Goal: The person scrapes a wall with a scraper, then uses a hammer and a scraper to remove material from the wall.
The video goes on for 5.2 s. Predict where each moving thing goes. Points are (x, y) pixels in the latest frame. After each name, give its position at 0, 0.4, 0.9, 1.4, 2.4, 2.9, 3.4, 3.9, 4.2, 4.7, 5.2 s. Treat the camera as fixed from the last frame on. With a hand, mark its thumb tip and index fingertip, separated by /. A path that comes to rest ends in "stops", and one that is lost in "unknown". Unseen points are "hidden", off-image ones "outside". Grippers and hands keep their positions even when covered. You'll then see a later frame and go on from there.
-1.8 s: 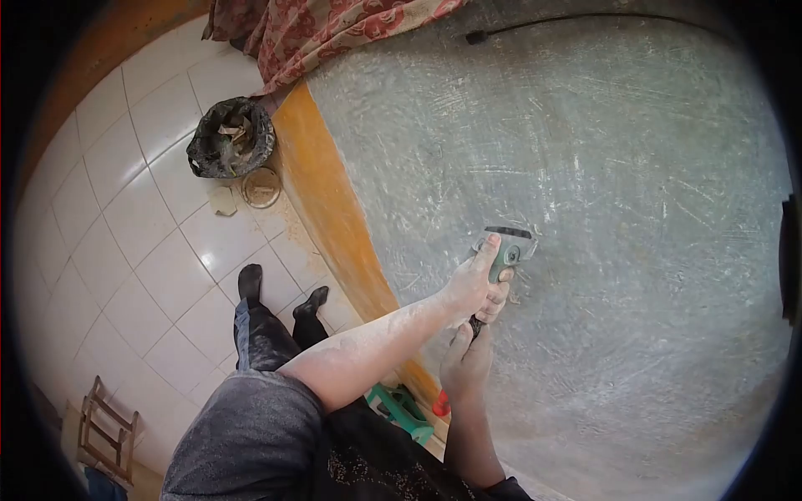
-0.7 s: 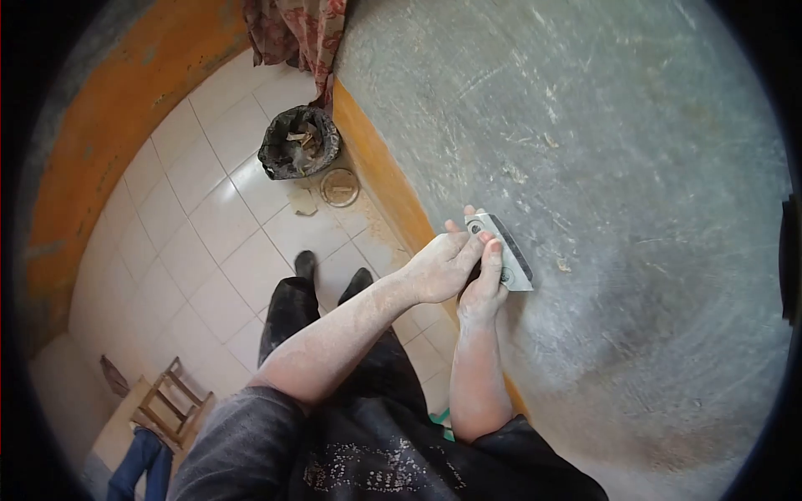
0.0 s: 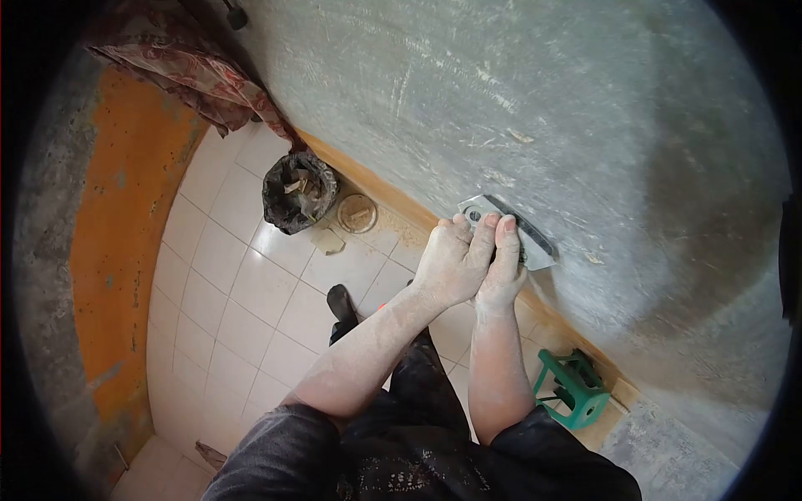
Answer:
wall scraper with orange handle: (504, 235) (504, 236) (508, 235) (508, 237) (525, 248) (534, 245) (533, 259) (538, 255) (543, 252) (507, 234) (493, 221)
left hand: (492, 217)/(481, 254) (493, 221)/(487, 250) (498, 220)/(489, 253) (495, 218)/(490, 255) (512, 229)/(500, 267) (521, 226)/(509, 266) (523, 231)/(509, 268) (525, 231)/(515, 266) (527, 226)/(518, 263) (480, 206)/(495, 230) (452, 196)/(467, 220)
right hand: (510, 221)/(489, 217) (511, 221)/(490, 215) (516, 222)/(493, 217) (513, 221)/(492, 213) (531, 233)/(505, 226) (541, 227)/(514, 222) (541, 239)/(516, 231) (548, 237)/(516, 232) (552, 234)/(519, 230) (503, 213)/(478, 212) (478, 204)/(457, 196)

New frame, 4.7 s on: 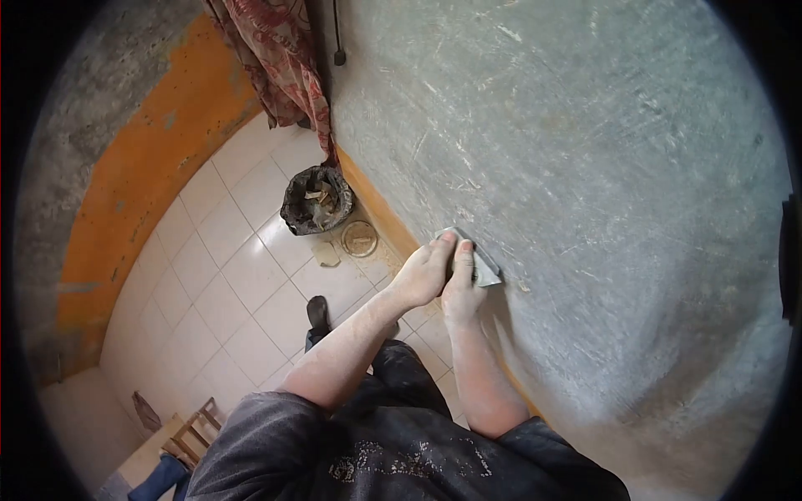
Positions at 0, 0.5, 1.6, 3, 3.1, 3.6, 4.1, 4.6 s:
wall scraper with orange handle: (467, 259) (461, 249) (456, 244) (426, 231) (423, 229) (420, 227) (426, 234) (439, 266)
left hand: (452, 233)/(461, 258) (437, 224)/(444, 248) (433, 214)/(442, 247) (413, 219)/(420, 236) (410, 218)/(418, 238) (407, 213)/(416, 244) (413, 225)/(423, 243) (423, 264)/(426, 276)
right hand: (467, 243)/(451, 240) (451, 232)/(439, 225) (446, 229)/(441, 219) (427, 218)/(424, 214) (423, 216)/(423, 212) (423, 217)/(415, 214) (423, 219)/(414, 219) (447, 259)/(436, 256)

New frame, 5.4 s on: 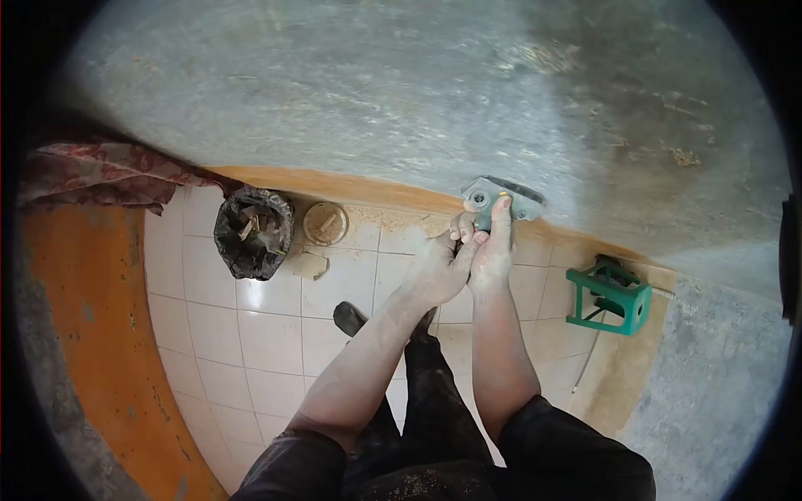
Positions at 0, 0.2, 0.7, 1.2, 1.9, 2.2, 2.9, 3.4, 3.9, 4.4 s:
wall scraper with orange handle: (500, 205) (511, 208) (516, 210) (514, 209) (515, 208) (517, 208) (528, 213) (530, 214) (525, 214) (535, 211)
left hand: (477, 240)/(463, 252) (494, 241)/(484, 247) (500, 245)/(489, 249) (502, 244)/(491, 247) (495, 244)/(490, 257) (499, 243)/(490, 253) (505, 249)/(498, 258) (506, 252)/(498, 267) stops
right hand: (510, 199)/(477, 198) (522, 205)/(490, 204) (530, 204)/(494, 209) (520, 203)/(487, 212) (524, 203)/(493, 204) (525, 204)/(496, 205) (535, 208)/(507, 207) (538, 209)/(510, 210) (531, 208)/(504, 210) (545, 207)/(514, 206)

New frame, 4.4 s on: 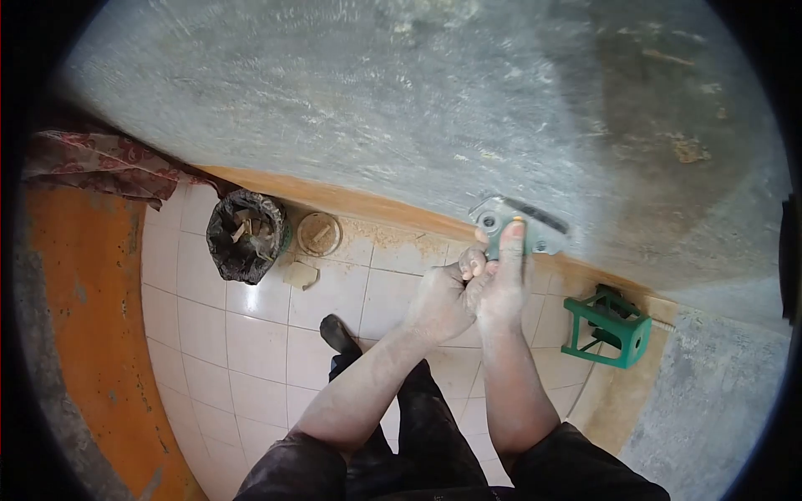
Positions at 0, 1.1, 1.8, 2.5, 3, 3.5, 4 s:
wall scraper with orange handle: (515, 230) (514, 231) (511, 240) (511, 243) (524, 238) (529, 232) (528, 241)
left hand: (484, 275)/(475, 289) (487, 272)/(476, 288) (485, 277)/(472, 290) (485, 282)/(476, 292) (493, 284)/(480, 297) (493, 275)/(482, 293) (496, 288)/(484, 297)
right hand: (522, 226)/(489, 224) (520, 227)/(488, 229) (510, 236)/(487, 235) (517, 232)/(489, 233) (526, 232)/(500, 232) (532, 225)/(500, 227) (535, 228)/(502, 235)

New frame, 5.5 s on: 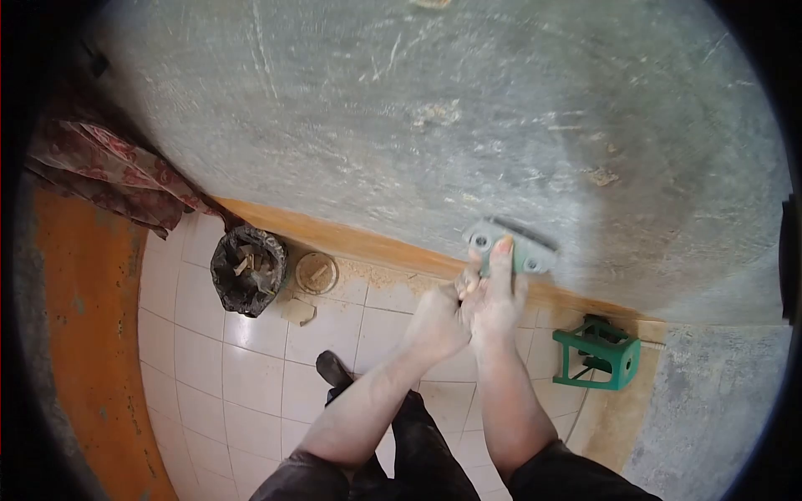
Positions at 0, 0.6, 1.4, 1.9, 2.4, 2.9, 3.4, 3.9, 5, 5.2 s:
wall scraper with orange handle: (506, 250) (478, 239) (480, 234) (501, 244) (500, 238) (498, 235) (501, 241) (496, 232) (525, 242) (528, 245)
left hand: (480, 289)/(475, 300) (459, 277)/(463, 321) (457, 269)/(484, 307) (480, 281)/(493, 309) (479, 279)/(492, 315) (477, 274)/(492, 312) (481, 281)/(491, 321) (476, 275)/(490, 315) (501, 282)/(504, 319) (505, 288)/(504, 325)
right hand: (506, 246)/(480, 251) (461, 224)/(448, 234) (451, 227)/(450, 242) (475, 230)/(466, 246) (478, 230)/(468, 236) (477, 222)/(469, 239) (476, 234)/(466, 229) (469, 225)/(460, 229) (503, 232)/(494, 229) (507, 230)/(499, 229)

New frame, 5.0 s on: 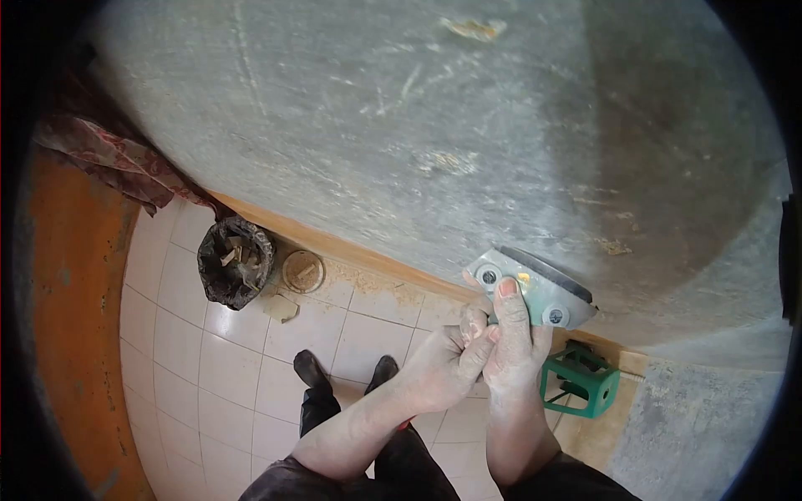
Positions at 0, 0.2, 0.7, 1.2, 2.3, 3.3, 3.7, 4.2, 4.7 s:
wall scraper with orange handle: (524, 293) (526, 296) (526, 297) (529, 294) (525, 297) (550, 303) (553, 303) (553, 302) (565, 294)
left hand: (492, 331)/(490, 363) (495, 335)/(489, 368) (494, 335)/(487, 363) (495, 327)/(487, 360) (493, 336)/(483, 364) (512, 342)/(496, 366) (512, 343)/(497, 365) (513, 338)/(502, 360) (523, 330)/(506, 351)
right hand: (503, 283)/(494, 278) (508, 282)/(500, 279) (510, 288)/(504, 285) (506, 284)/(503, 279) (515, 288)/(488, 275) (537, 293)/(518, 290) (534, 296)/(522, 281) (546, 292)/(516, 276) (546, 285)/(532, 277)

